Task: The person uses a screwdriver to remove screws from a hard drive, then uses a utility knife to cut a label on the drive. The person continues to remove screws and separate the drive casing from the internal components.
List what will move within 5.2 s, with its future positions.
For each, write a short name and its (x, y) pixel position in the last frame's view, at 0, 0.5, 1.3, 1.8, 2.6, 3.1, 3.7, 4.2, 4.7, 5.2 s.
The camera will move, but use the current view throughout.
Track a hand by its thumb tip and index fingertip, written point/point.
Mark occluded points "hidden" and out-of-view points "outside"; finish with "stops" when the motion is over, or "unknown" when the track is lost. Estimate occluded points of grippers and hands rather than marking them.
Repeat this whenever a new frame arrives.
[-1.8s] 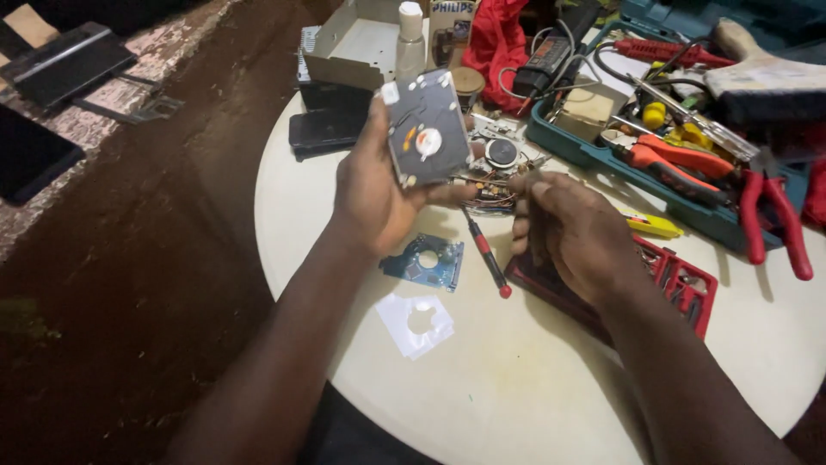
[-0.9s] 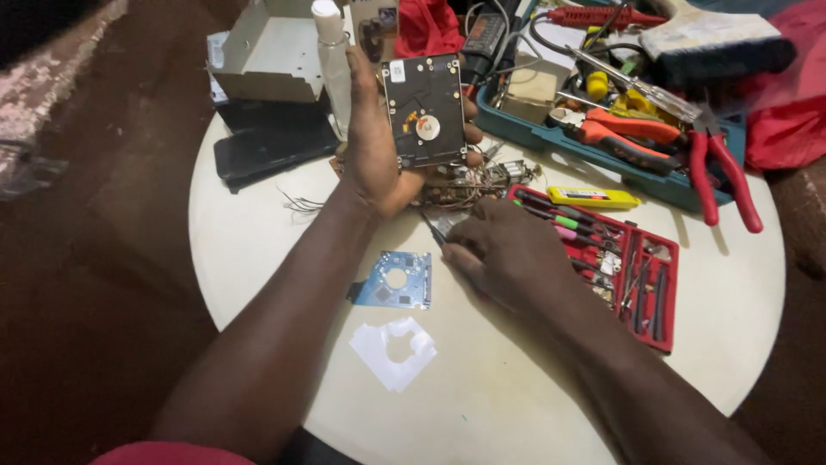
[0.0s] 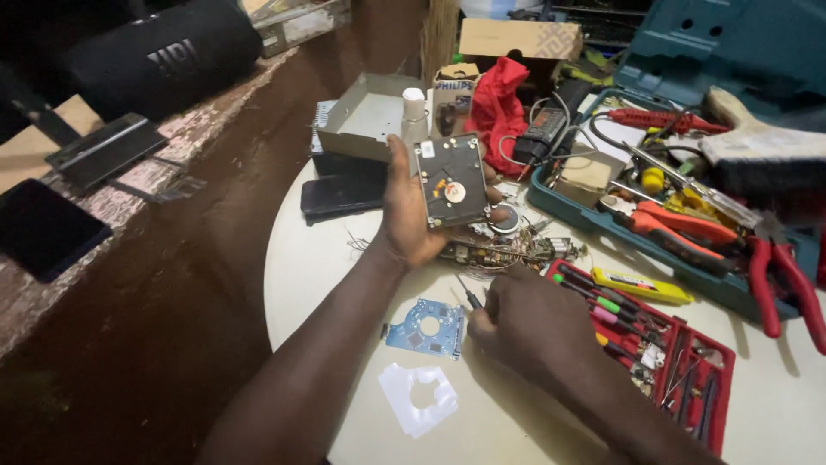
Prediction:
black laptop hard drive: (452, 181) (466, 190) (461, 191) (463, 195) (482, 205) (479, 203) (475, 201) (465, 198) stops
red and black precision screwdriver: (475, 304) (498, 298) (457, 329) (466, 336) (496, 316) (473, 359) (475, 322) (502, 316) (561, 269) (620, 233)
blue circuit board: (429, 328) (429, 328) (428, 336) (433, 333) (442, 337) (439, 337) (453, 334) (458, 328) (493, 303) (540, 231)
left hand: (378, 146)/(481, 156) (406, 146)/(502, 172) (395, 146)/(493, 160) (401, 150)/(489, 159) (426, 157)/(516, 181) (421, 155)/(517, 186) (414, 154)/(514, 181) (401, 144)/(494, 168) (399, 145)/(495, 172) (405, 146)/(490, 157)
right hand: (478, 315)/(499, 320) (505, 309)/(486, 297) (444, 370)/(439, 307) (453, 362)/(456, 300) (471, 308)/(480, 289) (469, 371)/(454, 300) (471, 368)/(465, 308) (480, 328)/(463, 300) (527, 287)/(516, 278) (588, 234)/(585, 226)

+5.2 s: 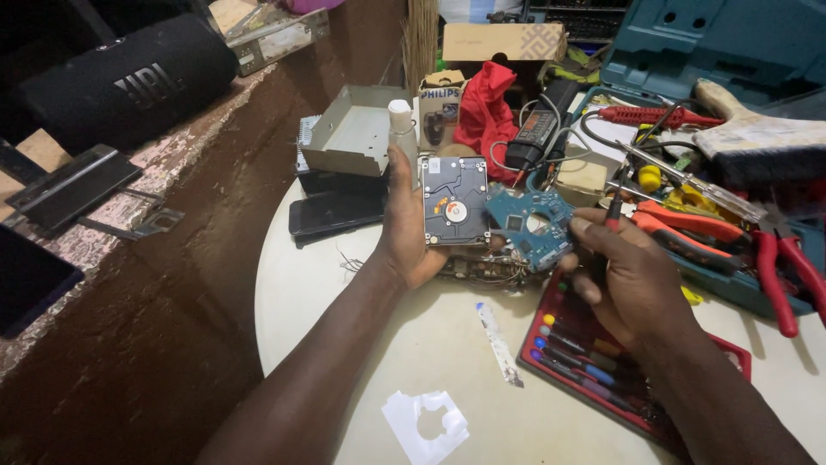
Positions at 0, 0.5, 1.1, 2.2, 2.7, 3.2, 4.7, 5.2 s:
blue circuit board: (532, 225) (537, 209) (537, 205) (535, 200) (534, 200) (535, 201) (537, 210) (548, 197)
left hand: (388, 149)/(475, 154) (397, 153)/(495, 183) (397, 151)/(493, 177) (389, 153)/(488, 171) (388, 152)/(489, 170) (389, 152)/(491, 172) (393, 151)/(489, 171) (406, 156)/(496, 181)
right hand: (579, 224)/(576, 217) (575, 226)/(578, 231) (573, 224)/(576, 220) (568, 222)/(571, 214) (568, 222)/(571, 215) (570, 223)/(574, 215) (557, 244)/(566, 205) (565, 230)/(579, 218)

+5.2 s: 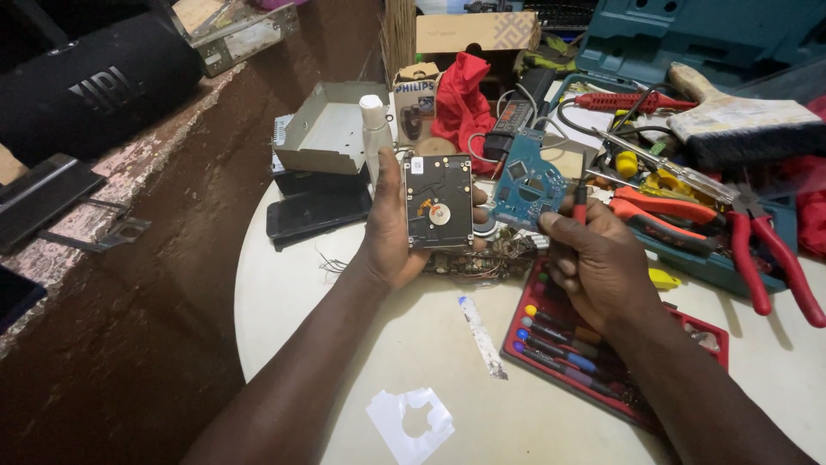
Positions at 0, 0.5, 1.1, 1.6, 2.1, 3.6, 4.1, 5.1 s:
black laptop hard drive: (439, 201) (441, 202) (438, 200) (444, 204) (442, 204) (450, 210) (488, 243) (485, 247)
red and black precision screwdriver: (580, 207) (576, 208) (583, 205) (579, 207) (574, 206) (561, 213) (585, 192) (583, 198)
blue circuit board: (527, 187) (518, 193) (525, 190) (522, 189) (514, 204) (502, 214) (532, 265) (535, 268)
left hand: (380, 152)/(473, 174) (379, 149)/(474, 172) (380, 153)/(474, 172) (393, 155)/(476, 173) (382, 144)/(460, 148) (475, 200)/(466, 173) (531, 251)/(531, 197) (515, 246)/(523, 206)
right hand: (545, 220)/(559, 207) (537, 223)/(549, 206) (543, 220)/(554, 198) (538, 223)/(548, 204) (540, 227)/(539, 205) (532, 231)/(530, 217) (556, 212)/(546, 211) (538, 221)/(532, 205)

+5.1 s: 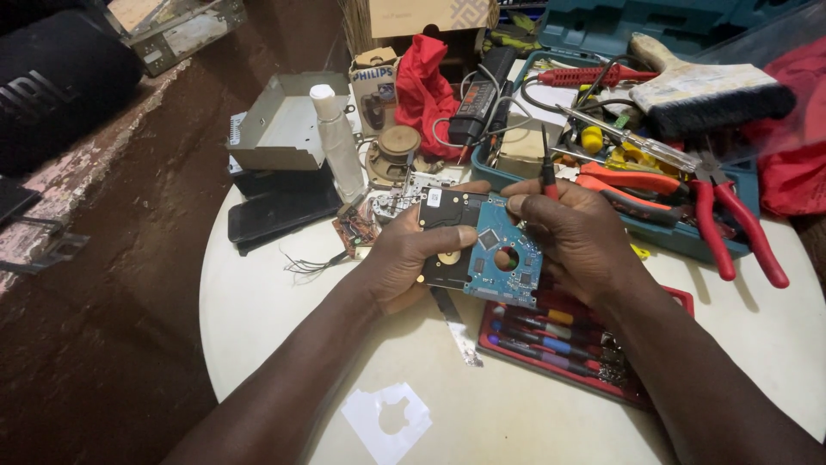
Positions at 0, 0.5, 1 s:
right hand: (505, 208)/(500, 192) (508, 208)/(503, 193) (492, 197)/(481, 194)

